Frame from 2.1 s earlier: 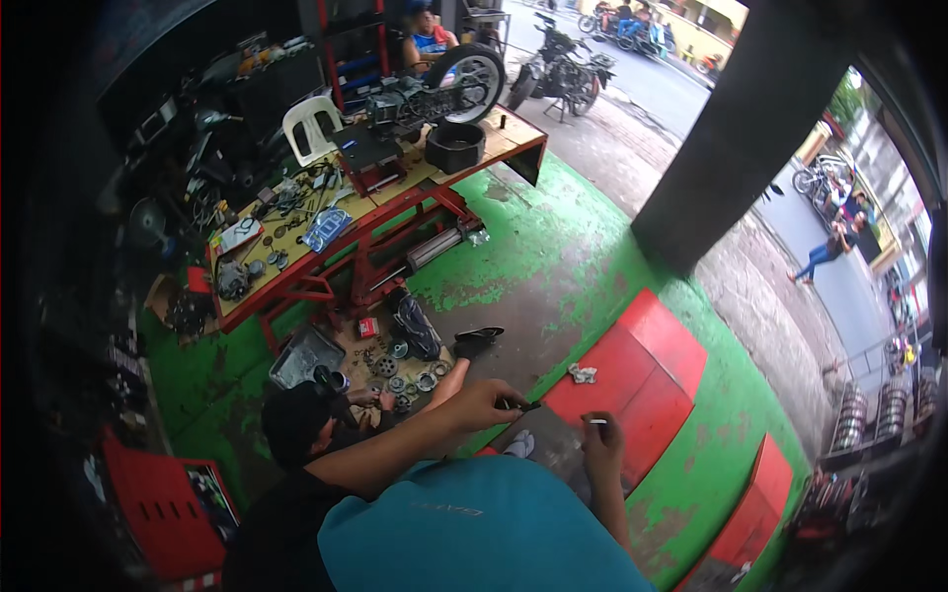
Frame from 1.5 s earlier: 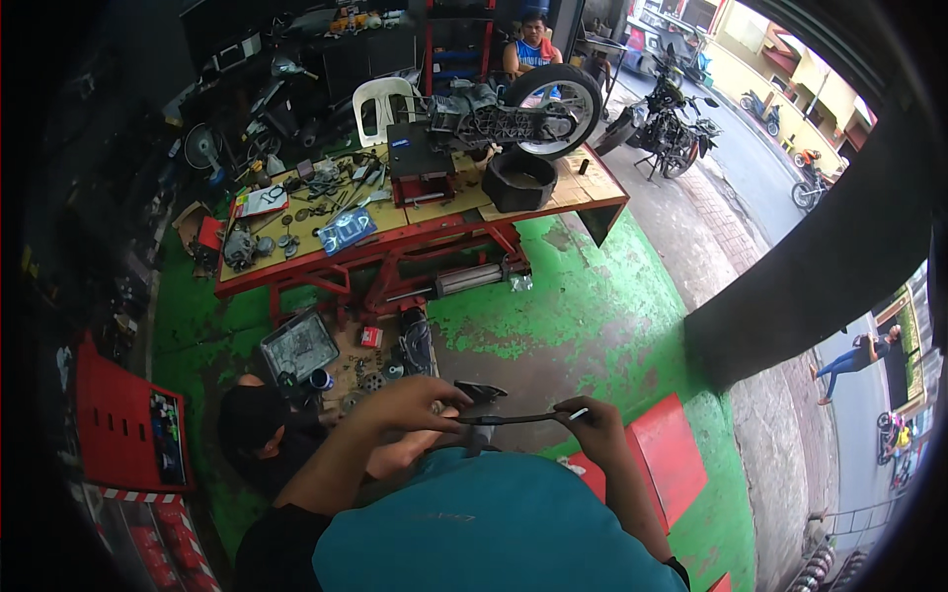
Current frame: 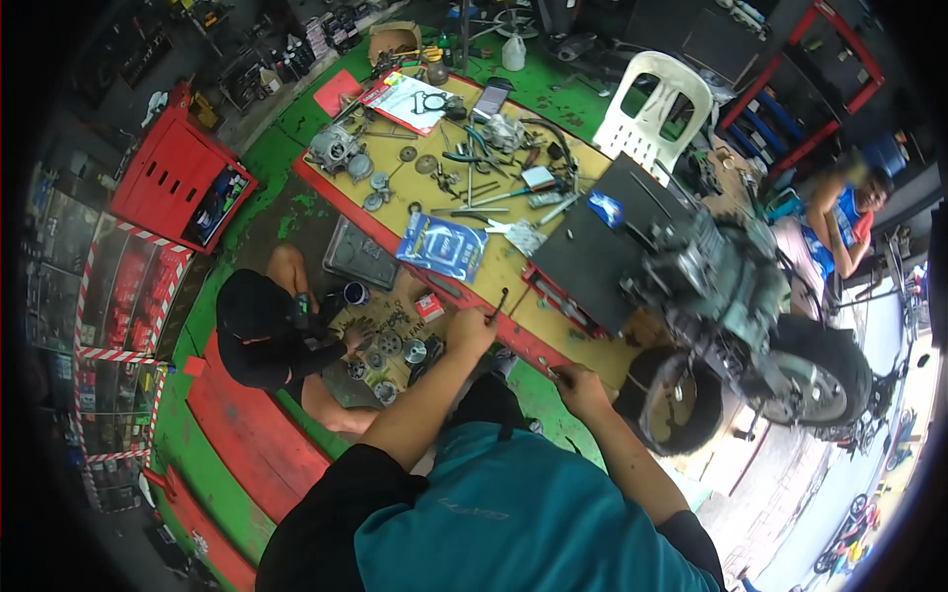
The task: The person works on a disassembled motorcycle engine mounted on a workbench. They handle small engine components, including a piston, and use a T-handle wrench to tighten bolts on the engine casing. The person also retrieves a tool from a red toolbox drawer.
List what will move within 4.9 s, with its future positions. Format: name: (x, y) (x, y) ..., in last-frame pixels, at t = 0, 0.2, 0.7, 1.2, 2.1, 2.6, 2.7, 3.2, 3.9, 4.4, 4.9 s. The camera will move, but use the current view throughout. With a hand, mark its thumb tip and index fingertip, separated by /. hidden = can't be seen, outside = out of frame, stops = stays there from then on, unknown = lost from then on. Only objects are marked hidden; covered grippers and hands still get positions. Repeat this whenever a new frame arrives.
black curved chain guide: (498, 306) (503, 292) (512, 288) (511, 293) (514, 293) (506, 286) stops
red and white gasket package: (407, 102) (407, 102) (407, 102) (407, 102) (407, 102) (407, 102) (407, 102) (407, 102) (407, 102) (410, 95) (408, 63)
short white stick: (557, 371) (552, 361) (540, 338) (552, 338) (555, 332) (559, 330) (558, 332) (536, 330) (528, 297) (521, 266) (521, 266)
left hand: (496, 321)/(492, 316) (504, 308)/(498, 305) (516, 296)/(503, 295) (520, 315)/(510, 298) (527, 339)/(520, 310) (513, 328)/(509, 302) (501, 319)/(499, 297) (392, 222)/(380, 210) (371, 211)/(352, 206) stops
right hand: (558, 381)/(556, 370) (548, 358)/(545, 347) (545, 349)/(540, 336) (545, 341)/(537, 328) (549, 338)/(541, 323) (553, 338)/(545, 322) (550, 341)/(544, 322) (520, 353)/(534, 326) (432, 170)/(435, 163) (403, 137)/(411, 122) (420, 83)/(427, 70)

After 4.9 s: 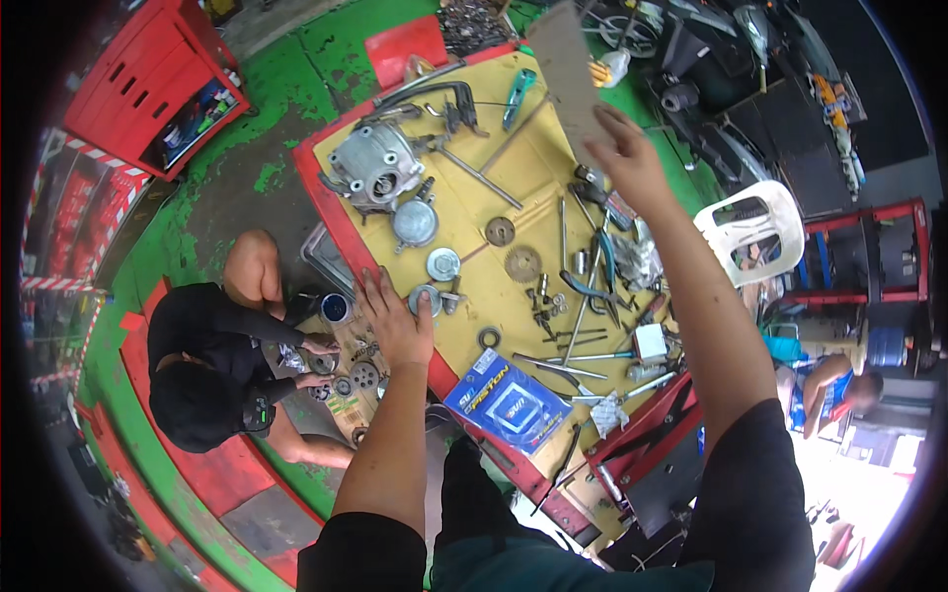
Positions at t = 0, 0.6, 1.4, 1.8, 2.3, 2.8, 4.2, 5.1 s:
red and white gasket package: (567, 77) (525, 140) stops
crumpled grey rag: (638, 259) (638, 259) (638, 259) (633, 249) (721, 188) (625, 134) (547, 164) (547, 164)
small white and orange box: (649, 342) (649, 342) (649, 342) (649, 342) (649, 342) (649, 342) (715, 286) (648, 341)
right hand: (586, 140)/(596, 112) (585, 252)/(587, 241) (559, 345)/(594, 299) (642, 271)/(647, 241) (772, 187)/(763, 162) (694, 132)/(684, 115) (713, 301)/(718, 286) (559, 334)/(565, 326)

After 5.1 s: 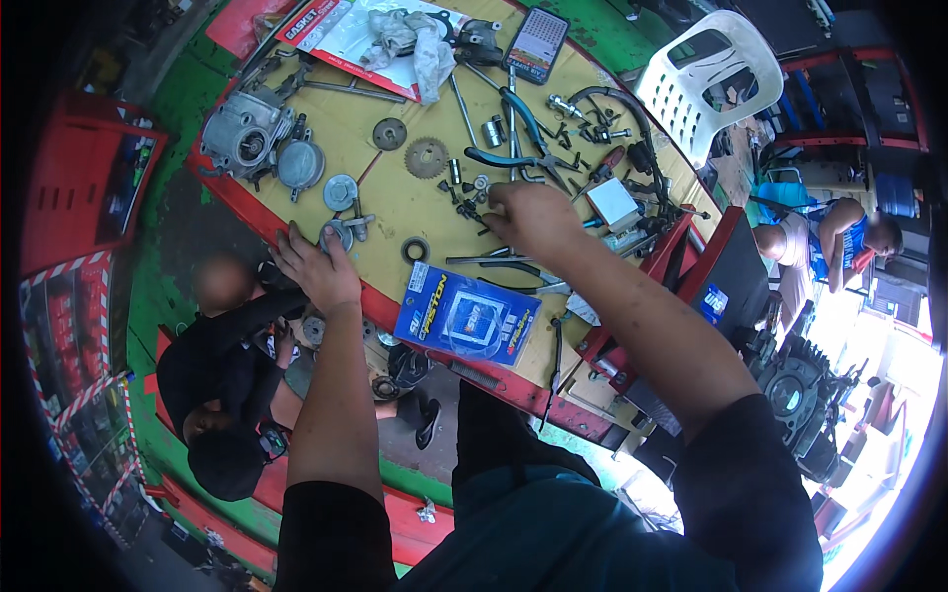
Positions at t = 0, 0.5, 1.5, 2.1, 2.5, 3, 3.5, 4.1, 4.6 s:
small white and orange box: (612, 204) (612, 204) (612, 204) (594, 219) (591, 226) (579, 233) stops
silver flanged bolt: (493, 212) (490, 247) (503, 341) (465, 393) (472, 391) (478, 389) (477, 392) (467, 393) (463, 394)
silver sealant tube: (628, 238) (628, 238) (628, 238) (605, 239) (602, 237) (607, 233) stops
left hand: (329, 229)/(290, 224) (326, 226)/(287, 223) (511, 354)/(508, 324) (484, 403)/(476, 387) (487, 403)/(478, 394) (489, 402)/(481, 383) (486, 405)/(474, 374) (478, 405)/(466, 375) (475, 407)/(463, 376)
right hand: (498, 222)/(504, 210) (481, 253)/(485, 237) (591, 294)/(592, 275) (627, 231)/(612, 225) (620, 231)/(612, 223) (619, 233)/(610, 219) (608, 254)/(603, 246) (626, 242)/(601, 237) (616, 234)/(590, 236)

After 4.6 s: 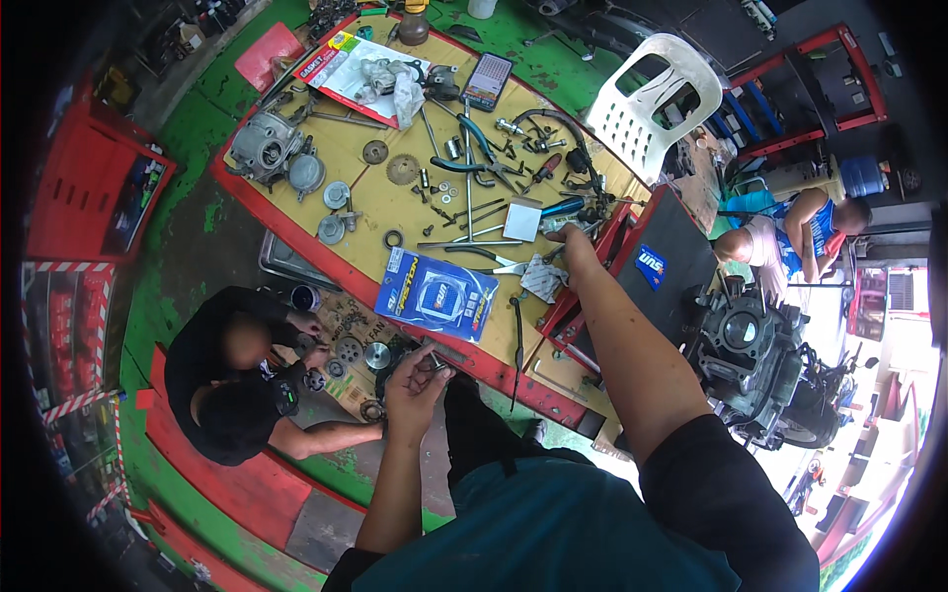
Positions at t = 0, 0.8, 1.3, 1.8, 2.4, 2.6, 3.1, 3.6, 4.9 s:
silver flanged bolt: (434, 363) (432, 361) (570, 430) (729, 524) (744, 542) (745, 540) (756, 540) (758, 543) (756, 524)
left hand: (445, 375)/(434, 346) (446, 376)/(432, 343) (562, 447)/(575, 402) (707, 530)/(753, 510) (724, 545)/(768, 531) (725, 542)/(771, 530) (735, 541)/(780, 532) (740, 543)/(780, 535) (739, 528)/(775, 517)
right hand: (563, 226)/(543, 234) (541, 286)/(522, 289) (646, 468)/(639, 430) (723, 549)/(752, 527) (726, 560)/(754, 545) (726, 563)/(753, 550) (735, 556)/(765, 545) (734, 554)/(765, 539) (751, 578)/(772, 527)

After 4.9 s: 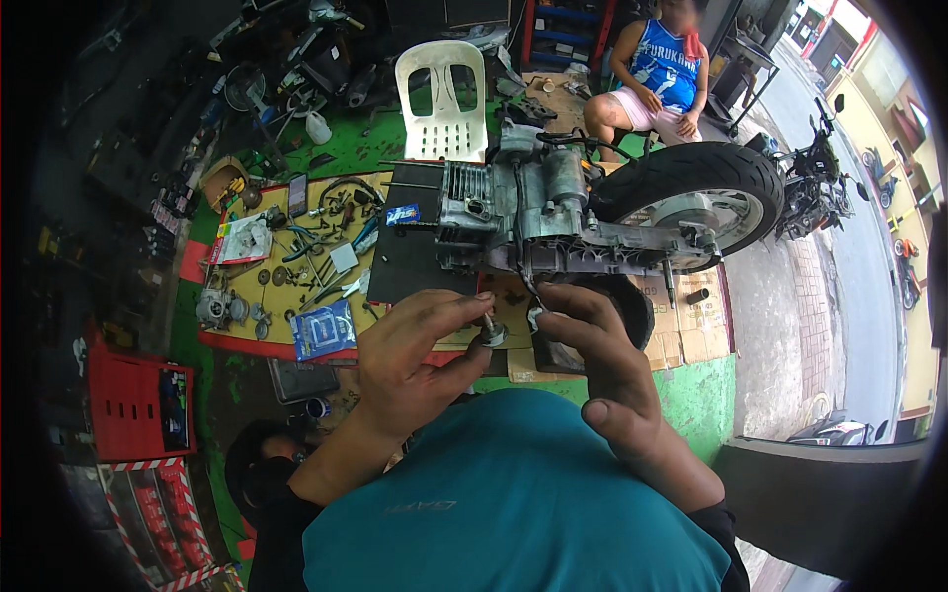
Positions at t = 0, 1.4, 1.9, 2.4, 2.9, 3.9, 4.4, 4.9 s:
silver flanged bolt: (492, 330) (490, 339) (493, 327) (494, 332) (494, 332) (540, 333) (553, 387) (549, 390)
left hand: (486, 349)/(488, 302) (483, 358)/(483, 309) (482, 346)/(487, 301) (485, 353)/(486, 305) (486, 351)/(486, 304) (526, 352)/(539, 307) (555, 389)/(553, 375) (553, 397)/(551, 373)
right hand: (580, 425)/(540, 320) (520, 448)/(519, 350) (520, 425)/(524, 350) (519, 413)/(530, 329) (535, 419)/(539, 333) (636, 400)/(583, 326) (712, 360)/(590, 375) (714, 410)/(585, 380)

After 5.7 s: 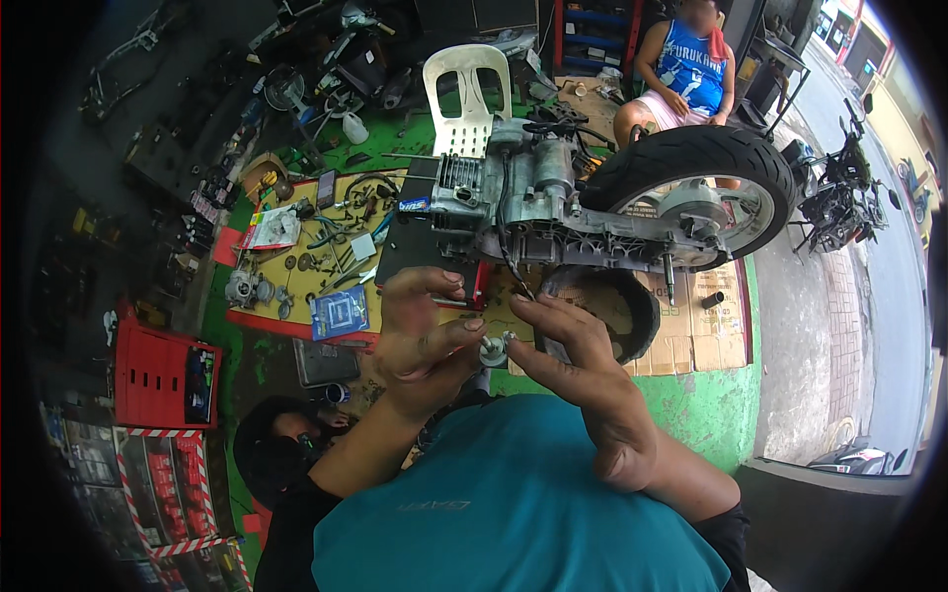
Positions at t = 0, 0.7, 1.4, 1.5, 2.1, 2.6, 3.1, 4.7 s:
silver flanged bolt: (492, 351) (511, 364) (445, 353) (429, 345) (361, 308) (359, 300) (384, 286) (279, 381)
left hand: (495, 348)/(487, 331) (509, 364)/(506, 350) (454, 362)/(432, 337) (439, 353)/(416, 328) (374, 320)/(345, 289) (377, 313)/(345, 276) (395, 303)/(362, 256) (288, 385)/(268, 373)
right hand: (582, 493)/(516, 347) (536, 520)/(544, 387) (515, 467)/(467, 330) (500, 469)/(449, 328) (370, 337)/(377, 243) (360, 327)/(379, 235) (382, 316)/(405, 236) (406, 241)/(400, 229)

